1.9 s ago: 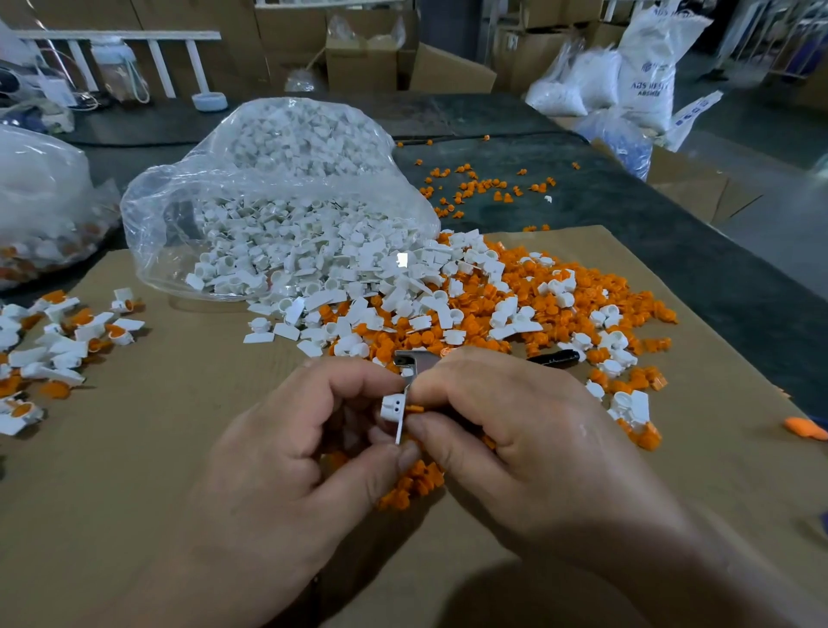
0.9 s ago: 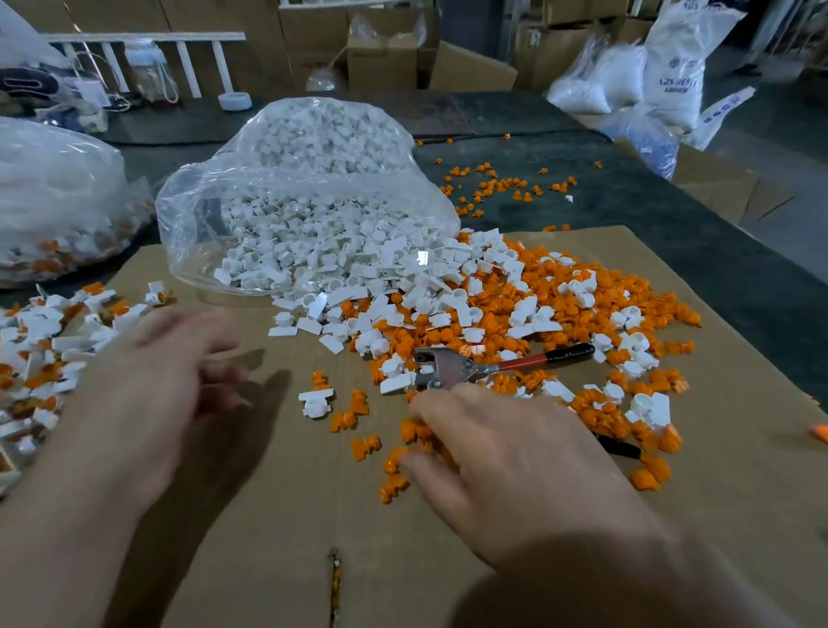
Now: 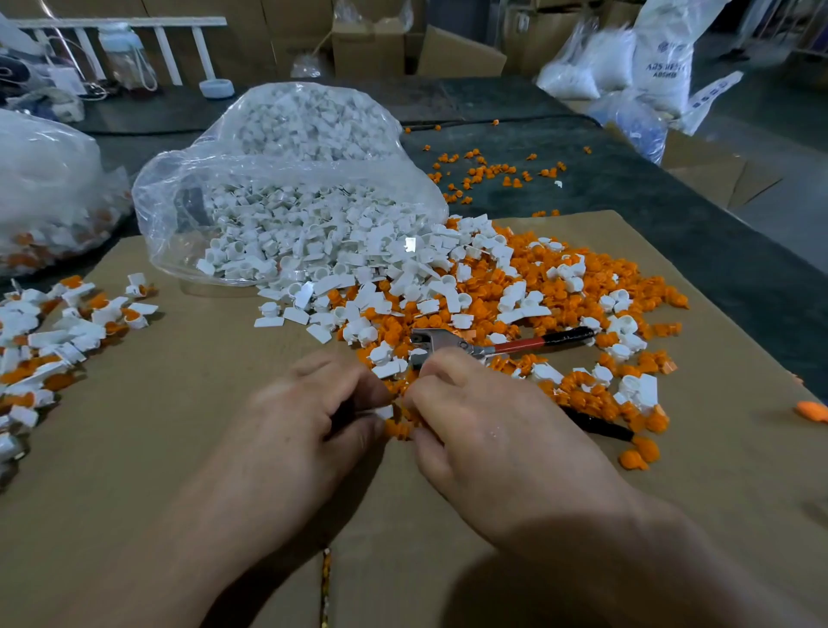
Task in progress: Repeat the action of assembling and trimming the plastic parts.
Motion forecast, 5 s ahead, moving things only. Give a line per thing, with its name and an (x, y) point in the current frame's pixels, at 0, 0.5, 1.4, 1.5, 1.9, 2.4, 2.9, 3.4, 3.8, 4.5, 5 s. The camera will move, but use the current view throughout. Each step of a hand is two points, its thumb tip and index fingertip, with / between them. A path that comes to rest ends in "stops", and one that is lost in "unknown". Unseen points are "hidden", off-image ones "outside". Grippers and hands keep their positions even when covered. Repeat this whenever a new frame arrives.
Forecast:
red-handled cutting pliers: (468, 348) (468, 348) (468, 348) (468, 348) (468, 348) (468, 348) (468, 348) (468, 348) (468, 348) (469, 365) (474, 352)
white plastic clip: (380, 412) (372, 377) (375, 366) (375, 364) (381, 364) (385, 373) (392, 372) (388, 379) (387, 388) (352, 358) (355, 357)
orange plastic insert: hidden (409, 396) (416, 374) (417, 373) (433, 357) (416, 375) (410, 380) hidden hidden (369, 365) (370, 366)
left hand: (380, 429)/(381, 418) (363, 385)/(367, 352) (378, 393)/(378, 388) (371, 388)/(376, 383) (389, 393)/(384, 376) (387, 387)/(387, 387) (425, 393)/(405, 379) (427, 404)/(410, 390) (406, 415)/(402, 388) (375, 390)/(367, 359) (368, 384)/(362, 351)
right hand: (400, 410)/(390, 398) (414, 398)/(398, 399) (435, 367)/(414, 352) (437, 365)/(412, 349) (448, 358)/(415, 341) (426, 372)/(409, 340) (419, 385)/(388, 356) (420, 409)/(382, 377) (421, 420)/(376, 390) (494, 417)/(476, 326) (487, 377)/(482, 347)

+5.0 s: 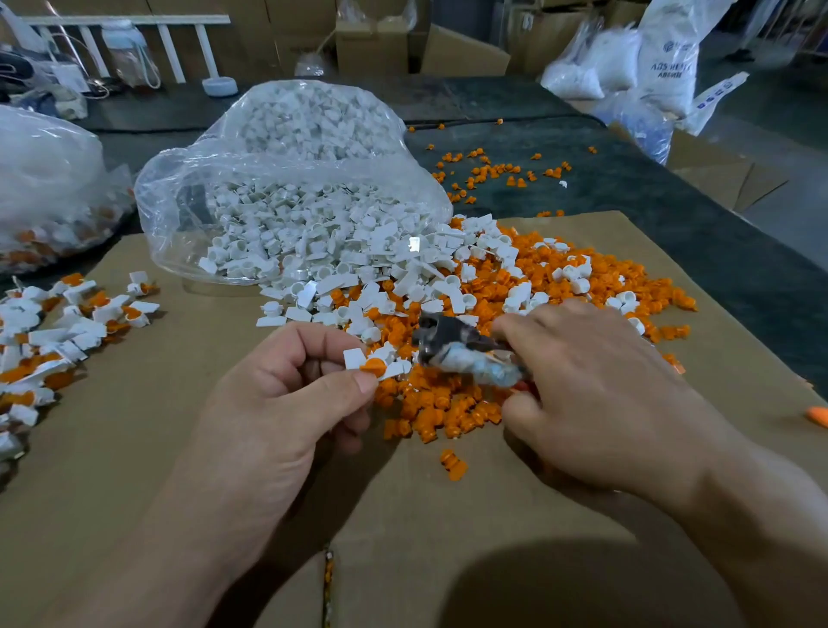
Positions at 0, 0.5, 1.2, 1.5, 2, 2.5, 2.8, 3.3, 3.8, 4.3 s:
red-handled cutting pliers: (479, 354) (452, 366) (453, 379) (458, 384) (463, 389) (461, 390) (456, 387) (453, 382) (421, 354) (421, 354)
white plastic clip: (358, 360) (343, 343) (357, 356) (361, 356) (364, 358) (361, 357) (356, 351) (364, 374) (397, 394) (408, 403)
orange plastic insert: (373, 368) (362, 349) (372, 366) (378, 368) (383, 370) (381, 369) (373, 364) (381, 382) (415, 398) (423, 415)
left hand: (371, 386)/(365, 353) (358, 374)/(350, 341) (364, 385)/(364, 354) (374, 384)/(367, 352) (381, 379)/(372, 361) (380, 375)/(372, 356) (361, 371)/(360, 345) (376, 412)/(351, 409) (427, 444)/(411, 374) (446, 439)/(430, 373)
right hand: (492, 380)/(486, 349) (464, 399)/(445, 352) (463, 406)/(438, 357) (464, 406)/(456, 391) (456, 408)/(488, 418) (465, 410)/(503, 428) (450, 408)/(490, 425) (425, 412)/(456, 358) (424, 403)/(420, 397) (414, 391)/(430, 422)

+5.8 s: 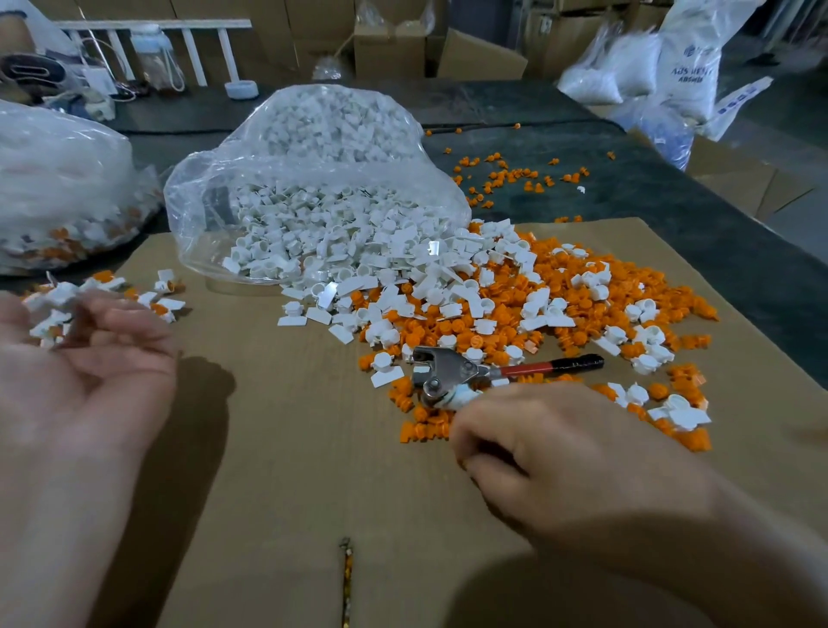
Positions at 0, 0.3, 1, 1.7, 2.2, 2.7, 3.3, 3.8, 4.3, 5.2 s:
white plastic clip: hidden hidden (334, 374) (411, 397) (411, 387) (411, 381) (415, 378) (420, 389) (413, 387) (381, 364)
orange plastic insert: (462, 462) (459, 441) (420, 478) (423, 428) (426, 389) (436, 381) (433, 384) (432, 401) (429, 397) (398, 373)
right hand: (454, 433)/(459, 463) (474, 415)/(430, 419) (427, 493)/(406, 475) (454, 375)/(430, 368) (431, 396)/(414, 394) (447, 377)/(430, 378) (450, 375)/(432, 383) (420, 384)/(396, 369) (427, 407)/(407, 395) (497, 401)/(490, 350)

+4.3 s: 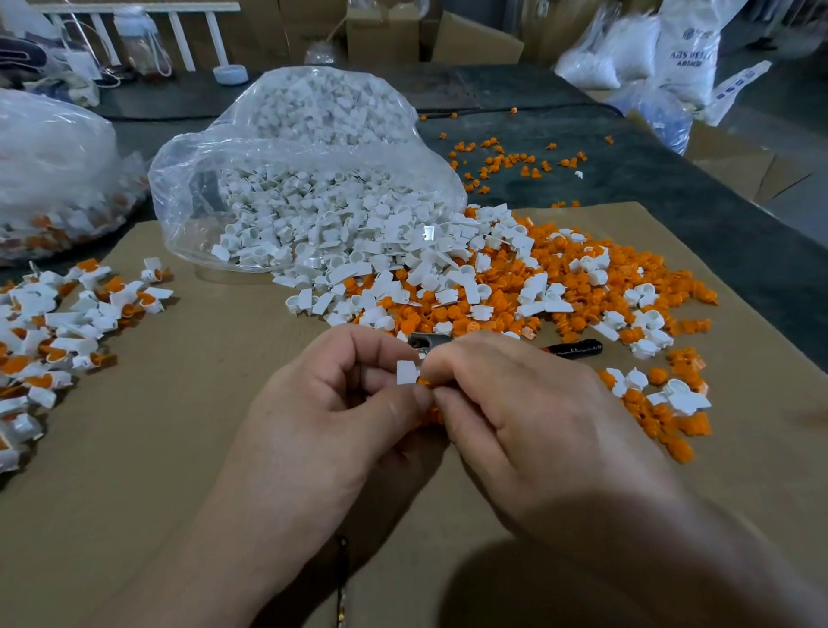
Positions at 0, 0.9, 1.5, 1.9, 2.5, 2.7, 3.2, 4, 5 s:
red-handled cutting pliers: (433, 341) (478, 361) (473, 359) (473, 360) (478, 371) (479, 374) (476, 378) (474, 367) (482, 348)
white plastic clip: (408, 373) (377, 350) (360, 327) (366, 332) (382, 343) (383, 343) (378, 340) (364, 344) (428, 386)
orange plastic insert: (424, 383) (393, 359) (383, 334) (387, 339) (401, 353) (402, 353) (398, 353) (381, 352) (443, 389)
left hand: (427, 401)/(424, 364) (409, 378)/(389, 344) (392, 363)/(377, 326) (381, 361)/(382, 332) (392, 369)/(387, 347) (388, 369)/(388, 349) (384, 369)/(388, 353) (367, 369)/(374, 364) (460, 429)/(439, 398)
right hand: (422, 394)/(402, 382) (494, 388)/(487, 337) (504, 390)/(473, 356) (505, 396)/(460, 332) (487, 396)/(473, 377) (487, 399)/(499, 394) (490, 414)/(520, 413) (463, 404)/(481, 360) (457, 409)/(447, 398)

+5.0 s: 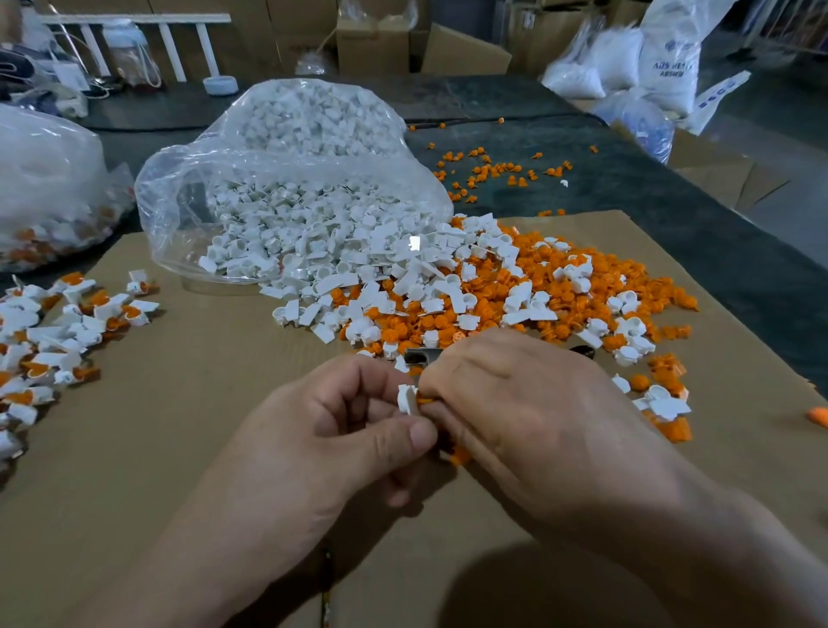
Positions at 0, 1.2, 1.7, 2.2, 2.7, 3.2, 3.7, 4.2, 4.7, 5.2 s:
white plastic clip: (408, 399) (408, 401) (330, 335) (197, 353) (90, 368) stops
orange plastic insert: (424, 401) (426, 393) (351, 332) (217, 354) (108, 371) stops
white plastic clip: hidden hidden hidden hidden (317, 344) (388, 422) (394, 437) (403, 390) (396, 374) (387, 371)
orange plastic insert: hidden hidden hidden hidden hidden hidden hidden (430, 393) (422, 382) (414, 387)
left hand: (440, 441)/(421, 410) (434, 428)/(424, 378) (355, 342)/(348, 355) (171, 276)/(182, 258) (303, 369)/(328, 341) (377, 435)/(400, 408) (412, 454)/(386, 435) (402, 406)/(393, 407) (392, 397)/(392, 349) (393, 407)/(388, 352)
right hand: (440, 420)/(430, 409) (423, 392)/(417, 408) (442, 366)/(433, 336) (409, 443)/(431, 372) (433, 428)/(407, 407) (432, 423)/(410, 420) (416, 414)/(401, 400) (442, 393)/(452, 416) (425, 406)/(423, 399) (426, 397)/(413, 396)

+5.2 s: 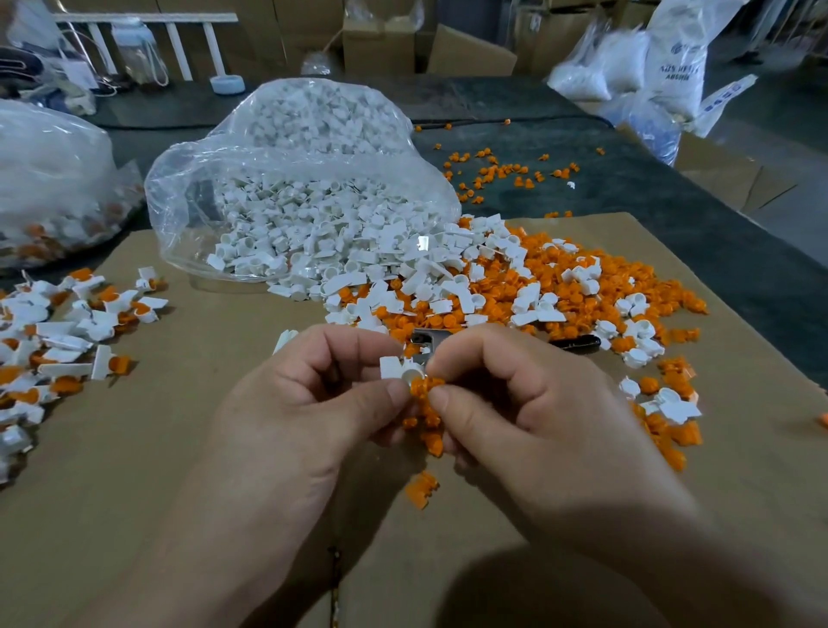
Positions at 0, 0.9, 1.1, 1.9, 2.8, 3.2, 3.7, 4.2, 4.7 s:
red-handled cutting pliers: (431, 339) (431, 339) (431, 339) (474, 371) (474, 358) (468, 361) (466, 370) (462, 372) (471, 383)
white plastic clip: (400, 369) (412, 391) (420, 401) (374, 363) (347, 337) (354, 345) (352, 341) (356, 349) (372, 356)
orange plastic insert: (427, 386) (427, 392) (430, 406) (392, 371) (369, 343) (378, 350) (376, 347) (378, 352) (392, 362)
left hand: (406, 406)/(400, 350) (432, 424)/(423, 367) (430, 419)/(434, 378) (399, 401)/(386, 373) (380, 379)/(358, 341) (398, 395)/(365, 351) (384, 376)/(367, 349) (372, 372)/(370, 357) (377, 378)/(376, 362)
right hand: (440, 396)/(426, 394) (421, 395)/(420, 397) (428, 395)/(425, 411) (496, 414)/(482, 331) (497, 395)/(471, 364) (495, 406)/(450, 345) (492, 404)/(446, 345) (482, 406)/(444, 341) (480, 407)/(460, 394)

